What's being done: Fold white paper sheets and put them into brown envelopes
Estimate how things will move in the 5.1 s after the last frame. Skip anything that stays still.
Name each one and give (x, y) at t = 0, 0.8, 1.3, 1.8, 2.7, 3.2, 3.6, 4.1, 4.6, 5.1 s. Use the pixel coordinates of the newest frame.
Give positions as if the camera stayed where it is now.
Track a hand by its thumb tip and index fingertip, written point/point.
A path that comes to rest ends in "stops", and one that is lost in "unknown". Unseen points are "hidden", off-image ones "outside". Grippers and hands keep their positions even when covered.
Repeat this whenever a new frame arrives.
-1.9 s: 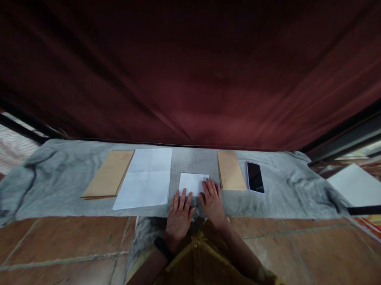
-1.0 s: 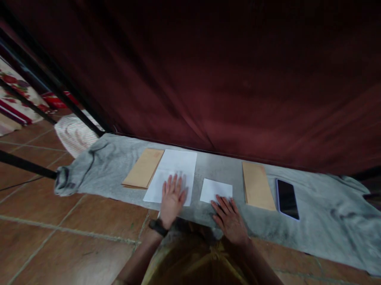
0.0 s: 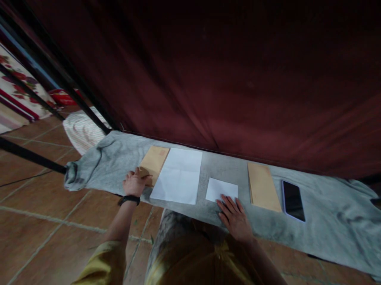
brown envelope: (154, 165) (151, 165) (143, 162) (188, 177) (194, 181) (192, 187) (194, 188) (196, 191) stops
left hand: (150, 176)/(138, 169) (149, 176)/(135, 172) (137, 172)/(130, 173) (187, 186)/(184, 182) (203, 196)/(199, 196) (205, 201)/(201, 203) (208, 212)/(205, 190) (201, 209)/(205, 180) (203, 207)/(207, 180) (204, 209)/(209, 182)
right hand: (221, 215)/(217, 202) (221, 214)/(217, 201) (220, 214)/(217, 201) (222, 213)/(218, 201) (213, 195)/(209, 193) (210, 193)/(206, 192) (215, 192)/(211, 190) (218, 195)/(212, 192) (221, 194)/(219, 193) (213, 199)/(207, 192)

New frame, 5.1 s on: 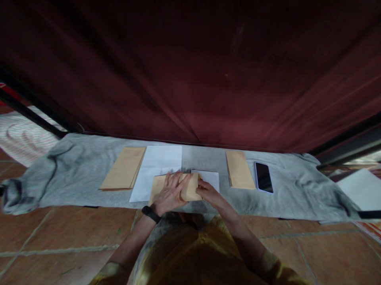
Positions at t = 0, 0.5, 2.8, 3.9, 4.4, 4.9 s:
brown envelope: (175, 188) (176, 186) (188, 198) (182, 191) (179, 185) (172, 185)
left hand: (187, 202)/(189, 175) (188, 202)/(189, 176) (184, 205)/(195, 187) (179, 203)/(189, 181) (178, 196)/(189, 175) (173, 196)/(182, 173)
right hand: (195, 191)/(188, 185) (193, 183)/(187, 182) (176, 193)/(177, 178) unknown

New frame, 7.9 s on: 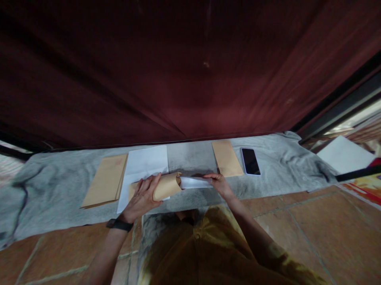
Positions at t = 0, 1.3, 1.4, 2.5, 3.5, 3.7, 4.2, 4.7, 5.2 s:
brown envelope: (156, 188) (165, 187) (166, 186) (168, 185) (168, 187) stops
left hand: (161, 199)/(160, 175) (167, 197)/(169, 175) (168, 196)/(170, 175) (184, 199)/(187, 184) (184, 199)/(187, 186) (185, 201)/(190, 188) (185, 201)/(190, 188) (187, 200)/(186, 186) (181, 207)/(179, 192)
right hand: (206, 179)/(203, 179) (189, 184)/(186, 187) (190, 183)/(187, 186) (191, 182)/(190, 183) (192, 182)/(192, 179) (192, 182)/(191, 181) (195, 172)/(192, 172) (196, 180)/(194, 180) (192, 175)/(190, 175)

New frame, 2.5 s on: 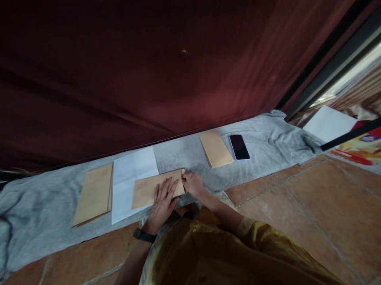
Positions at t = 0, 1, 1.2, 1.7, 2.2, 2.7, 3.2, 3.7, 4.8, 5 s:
brown envelope: (158, 188) (159, 189) (159, 189) (159, 190) (159, 189) (157, 191) (159, 193) (165, 190) stops
left hand: (177, 198)/(177, 182) (177, 198)/(178, 184) (178, 199)/(181, 186) (179, 199)/(182, 185) (180, 197)/(177, 184) (174, 206)/(170, 192) (168, 212)/(170, 209) (174, 198)/(175, 198) unknown
right hand: (183, 179)/(182, 181) (183, 178)/(183, 175) (183, 179)/(182, 178) (185, 168)/(182, 169) (188, 176)/(186, 177) (182, 172)/(181, 172) (187, 177)/(183, 177) (191, 182)/(189, 182) (189, 191)/(189, 191) (189, 192)/(189, 193)

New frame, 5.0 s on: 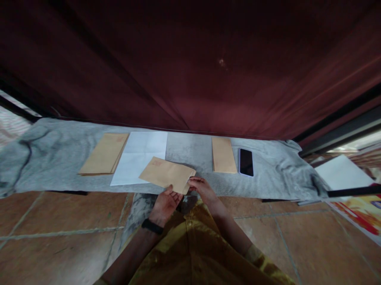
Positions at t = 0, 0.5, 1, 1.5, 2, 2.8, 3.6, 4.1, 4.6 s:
brown envelope: (168, 174) (169, 174) (168, 173) (182, 157) (189, 157) stops
left hand: (173, 187)/(175, 186) (173, 185)/(176, 184) (177, 188)/(176, 186) (179, 172)/(179, 166) (191, 183)/(194, 172) (186, 180)/(190, 172) (184, 174)/(186, 171) (183, 175)/(185, 172) (189, 185)/(194, 178)
right hand: (188, 183)/(187, 184) (188, 183)/(185, 184) (188, 185)/(188, 187) (197, 174)/(199, 173) (197, 174)/(197, 172) (199, 179)/(196, 174) (199, 175)/(197, 176) stops

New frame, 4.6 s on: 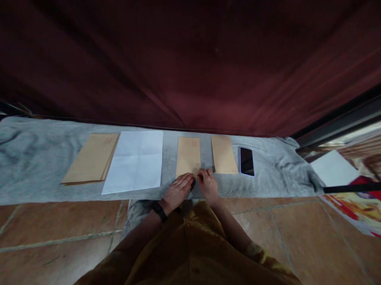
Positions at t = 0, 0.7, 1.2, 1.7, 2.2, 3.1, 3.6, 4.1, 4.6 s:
left hand: (189, 188)/(195, 180) (186, 189)/(192, 179) (186, 189)/(188, 178) (182, 189)/(182, 176) (180, 189)/(182, 176) (181, 189)/(182, 177) (181, 188)/(181, 177) (182, 188)/(181, 177) (180, 184)/(181, 175)
right hand: (200, 176)/(198, 175) (188, 188)/(186, 175) (190, 188)/(190, 177) (199, 188)/(197, 176) (185, 189)/(184, 177) (217, 175)/(222, 166) (218, 174)/(221, 165) (186, 191)/(184, 179) (192, 190)/(190, 178)

